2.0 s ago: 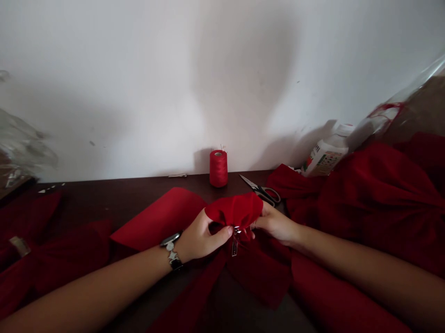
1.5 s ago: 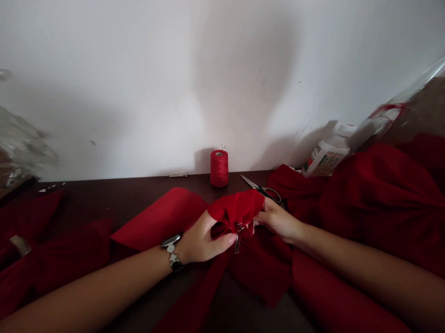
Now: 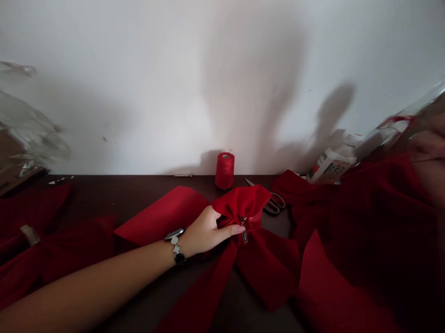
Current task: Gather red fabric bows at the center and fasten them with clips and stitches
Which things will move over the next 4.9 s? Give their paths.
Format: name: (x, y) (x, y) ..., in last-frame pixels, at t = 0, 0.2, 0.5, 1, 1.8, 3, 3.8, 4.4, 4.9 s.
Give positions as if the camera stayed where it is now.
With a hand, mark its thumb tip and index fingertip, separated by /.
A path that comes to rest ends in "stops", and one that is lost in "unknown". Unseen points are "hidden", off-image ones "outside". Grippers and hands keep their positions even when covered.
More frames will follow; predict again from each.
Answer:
red fabric bow with metal clip: (243, 225) (243, 224) (243, 224) (243, 224) (242, 223) (246, 231) (247, 234) stops
left hand: (245, 227)/(245, 211) (244, 228)/(246, 211) (245, 229)/(245, 211) (244, 225)/(249, 214) (242, 223)/(246, 207) (245, 232)/(250, 215) (248, 235)/(251, 234) (246, 237)/(249, 230) (247, 237)/(250, 230)

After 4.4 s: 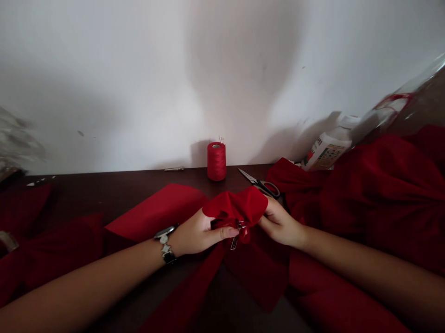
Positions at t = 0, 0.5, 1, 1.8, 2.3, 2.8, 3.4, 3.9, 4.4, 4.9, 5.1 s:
left hand: (238, 229)/(241, 222) (239, 229)/(242, 222) (239, 229)/(243, 221) (241, 235)/(239, 222) (241, 231)/(242, 226) (241, 236)/(242, 230) (242, 228)/(237, 221) (242, 228)/(233, 230) (243, 228)/(234, 228) stops
right hand: (247, 213)/(236, 220) (247, 216)/(237, 219) (245, 221)/(241, 226) (244, 218)/(237, 223) (243, 218)/(238, 224) (243, 222)/(240, 230) (244, 214)/(236, 212) stops

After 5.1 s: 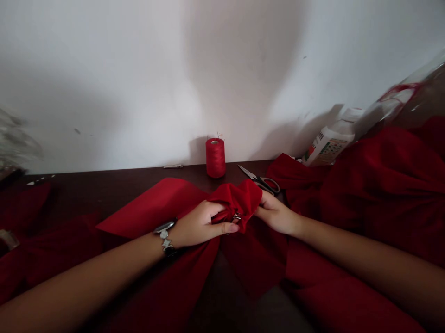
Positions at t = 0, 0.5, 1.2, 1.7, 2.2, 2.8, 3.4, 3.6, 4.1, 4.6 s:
red fabric bow with metal clip: (234, 219) (233, 218) (230, 214) (226, 208) (225, 209) (227, 210) (227, 209) (228, 208) (229, 209) (226, 205)
sewing needle with red thread: hidden hidden hidden (253, 192) (244, 205) (243, 198) (244, 200) (245, 197) (247, 196) (251, 193)
left hand: (240, 227)/(235, 223) (236, 223)/(235, 206) (226, 197)/(232, 195) (219, 187)/(222, 180) (225, 193)/(227, 192) (220, 193)/(226, 195) (224, 196)/(227, 189) (224, 195)/(229, 186) (238, 214)/(232, 193) (231, 203)/(226, 182)
right hand: (243, 209)/(234, 210) (241, 209)/(241, 211) (243, 201)/(244, 198) (254, 187)/(254, 191) (250, 199)/(247, 206) (248, 193)/(242, 200) (252, 198)/(244, 202) (251, 193)/(245, 198) (253, 191)/(250, 195) (257, 188)/(255, 192)

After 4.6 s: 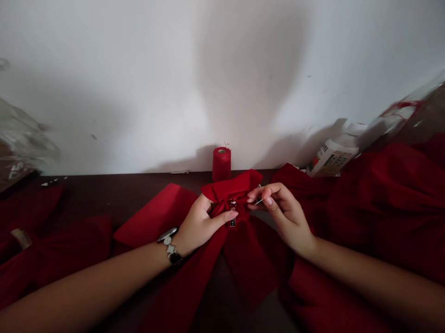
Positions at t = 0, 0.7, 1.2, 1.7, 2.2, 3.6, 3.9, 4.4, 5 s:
red fabric bow with metal clip: (234, 213) (241, 225) (242, 228) (241, 228) (243, 231) (243, 235) (244, 234) stops
left hand: (238, 211)/(233, 189) (245, 233)/(245, 208) (248, 237)/(250, 216) (246, 235)/(247, 215) (249, 240)/(251, 220) (249, 246)/(253, 223) (248, 244)/(252, 221) (248, 241)/(250, 213) (247, 240)/(251, 215)
right hand: (264, 197)/(262, 201) (252, 214)/(256, 219) (248, 220)/(252, 224) (248, 217)/(255, 229) (248, 221)/(251, 232) (250, 227)/(249, 236) (248, 225)/(245, 233) (247, 221)/(246, 230) (256, 216)/(255, 228)

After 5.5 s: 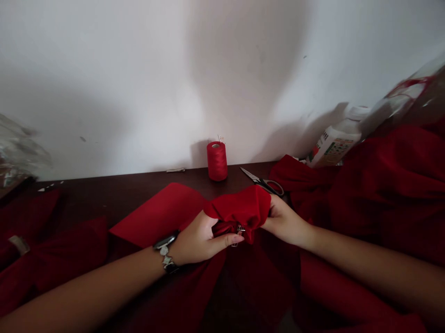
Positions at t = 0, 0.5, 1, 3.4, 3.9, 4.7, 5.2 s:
red fabric bow with metal clip: (238, 228) (236, 226) (235, 226) (238, 222) (239, 222) (232, 220) (229, 220)
sewing needle with red thread: hidden hidden hidden hidden hidden (234, 208) (232, 218)
left hand: (243, 236)/(244, 209) (240, 235)/(243, 209) (240, 231)/(243, 205) (237, 223)/(234, 201) (239, 218)/(238, 207) (234, 213)/(235, 198) (229, 205)/(234, 199)
right hand: (243, 225)/(240, 222) (249, 218)/(252, 225) (246, 223)/(248, 225) unknown

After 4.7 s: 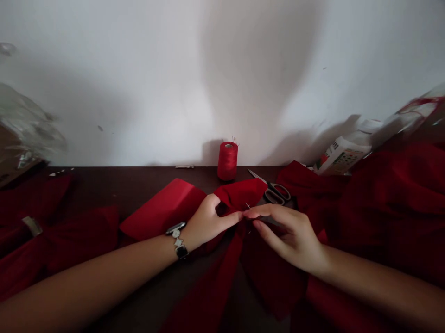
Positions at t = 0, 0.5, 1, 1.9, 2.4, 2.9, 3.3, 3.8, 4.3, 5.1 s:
sewing needle with red thread: (248, 206) (244, 216) (247, 219) (247, 221) (247, 224) (247, 217) (248, 218) (248, 218) (249, 218) hidden
left hand: (245, 211)/(246, 197) (240, 203)/(244, 198) (244, 209)/(249, 202) (242, 209)/(248, 202) (247, 221)/(237, 204) unknown
right hand: (261, 225)/(251, 220) (249, 240)/(240, 233) (248, 243)/(244, 237) (249, 243)/(244, 237) (252, 246)/(245, 240) (252, 240)/(245, 235) (255, 238)/(246, 235) (254, 238)/(245, 236) (250, 235)/(242, 231) (261, 198)/(262, 214)

